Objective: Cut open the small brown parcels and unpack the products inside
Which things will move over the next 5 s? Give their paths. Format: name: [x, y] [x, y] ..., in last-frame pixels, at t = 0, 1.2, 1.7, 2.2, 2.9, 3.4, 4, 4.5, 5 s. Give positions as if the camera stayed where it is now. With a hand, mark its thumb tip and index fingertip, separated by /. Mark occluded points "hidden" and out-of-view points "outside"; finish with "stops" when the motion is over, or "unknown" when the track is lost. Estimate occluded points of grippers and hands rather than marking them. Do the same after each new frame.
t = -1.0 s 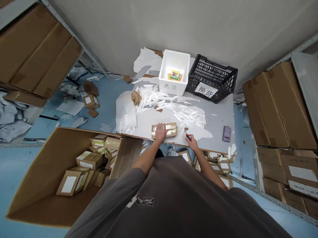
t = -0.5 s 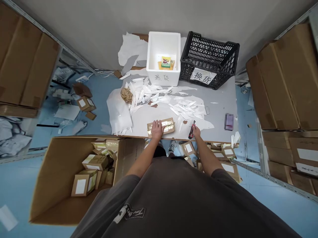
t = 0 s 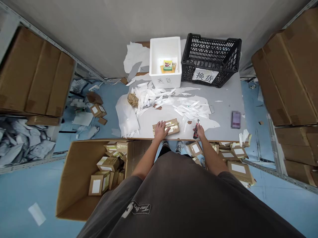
small brown cardboard parcel: [166, 128] [169, 125] [169, 126] [166, 123] [167, 123] [168, 123] [169, 121] [169, 123] [167, 126]
red and black utility knife: [196, 130] [181, 133] [183, 133] [178, 132] [171, 116] [175, 124] [180, 133] [183, 119] [181, 122]
left hand: [169, 128]/[165, 122] [167, 131]/[166, 128] [166, 131]/[166, 130] unknown
right hand: [196, 123]/[196, 127] [175, 128]/[176, 126] [179, 127]/[181, 128] [173, 125]/[174, 126] [170, 118]/[170, 118] unknown

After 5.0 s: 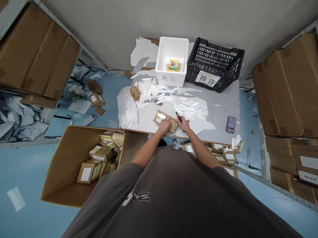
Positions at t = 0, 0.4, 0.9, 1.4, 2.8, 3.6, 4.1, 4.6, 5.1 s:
red and black utility knife: [179, 119] [180, 127] [179, 129] [183, 131] [187, 128] [204, 126] [181, 117] [178, 123] [180, 114]
left hand: [169, 131]/[172, 123] [170, 131]/[173, 121] [169, 131]/[172, 122] [170, 127]/[171, 114] [174, 120]/[170, 115] [174, 121]/[170, 114] [168, 120]/[164, 115] [165, 130]/[170, 126] [169, 129]/[170, 122]
right hand: [176, 121]/[179, 119] [179, 127]/[179, 128] [179, 130]/[179, 131] [182, 131]/[180, 131] [187, 128]/[188, 126] [201, 126]/[202, 125] [174, 117]/[179, 117] [173, 124]/[178, 122] [176, 114]/[179, 114]

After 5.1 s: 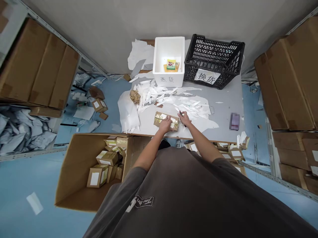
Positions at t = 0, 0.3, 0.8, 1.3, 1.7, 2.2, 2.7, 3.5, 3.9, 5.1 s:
red and black utility knife: [181, 115] [187, 127] [186, 127] [186, 129] [185, 130] [183, 130] [184, 129] [189, 127] [177, 125] [189, 126]
right hand: [177, 116]/[181, 115] [180, 125]/[183, 128] [179, 126]/[183, 129] [177, 127]/[183, 130] [176, 128]/[182, 131] [176, 129]/[180, 132] [177, 128]/[182, 131] [191, 131]/[193, 131] [178, 130]/[179, 128] [188, 130]/[190, 130]

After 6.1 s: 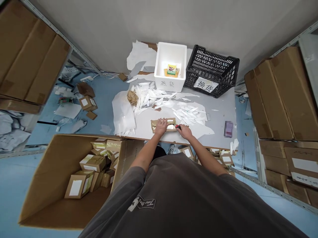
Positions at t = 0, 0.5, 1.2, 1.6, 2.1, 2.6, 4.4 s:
small brown cardboard parcel: [164, 125] [163, 125] [163, 126] [160, 123] [156, 125] [159, 126] [145, 125]
red and black utility knife: [178, 127] [196, 127] [191, 133] stops
small pale product box: hidden hidden hidden hidden [156, 125] [156, 125] [145, 122]
left hand: [169, 124]/[168, 118] [168, 124]/[167, 120] [168, 125]/[167, 119] [159, 125]/[158, 120] [149, 127]/[151, 121] [157, 129]/[156, 133] [145, 140]/[145, 140]
right hand: [177, 131]/[178, 128] [196, 127]/[197, 127] [188, 129]/[190, 128] [164, 121]/[171, 117] [155, 128]/[163, 116] [168, 126]/[169, 124] [140, 130]/[147, 118]

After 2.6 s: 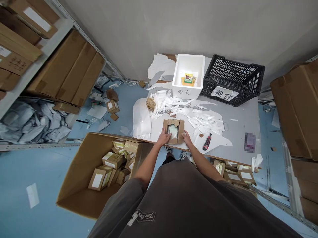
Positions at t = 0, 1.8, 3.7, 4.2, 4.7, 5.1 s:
small brown cardboard parcel: [173, 132] [160, 130] [155, 126] stops
small pale product box: [173, 131] [161, 127] [186, 130] [188, 131] stops
left hand: [172, 134]/[170, 138] [159, 144]/[160, 144] unknown
right hand: [182, 133]/[183, 130] [156, 134]/[163, 123] [189, 138]/[188, 125] [187, 137]/[190, 128] [187, 134]/[190, 125] [186, 133]/[189, 124]

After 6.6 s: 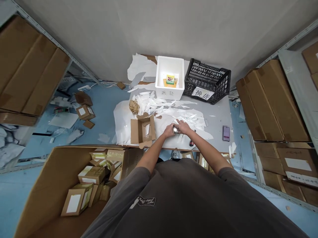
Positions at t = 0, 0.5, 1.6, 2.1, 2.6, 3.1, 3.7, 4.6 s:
small pale product box: [175, 130] [176, 130] [177, 136] stops
mint green bottle: [176, 128] [180, 126] [184, 118] [183, 117] [184, 114] [183, 117] [182, 118] [183, 121]
left hand: [175, 135]/[177, 126] [178, 136]/[176, 124] [185, 120]/[175, 95] [186, 116]/[177, 93] [187, 115]/[175, 92] [186, 113]/[174, 92] [186, 113]/[174, 89] [186, 106]/[182, 96]
right hand: [179, 133]/[174, 127] [183, 127]/[181, 119] [180, 129]/[183, 107] [180, 128]/[186, 106] [177, 127]/[188, 106] [177, 129]/[188, 105] [176, 130]/[186, 108] [176, 132]/[185, 113]

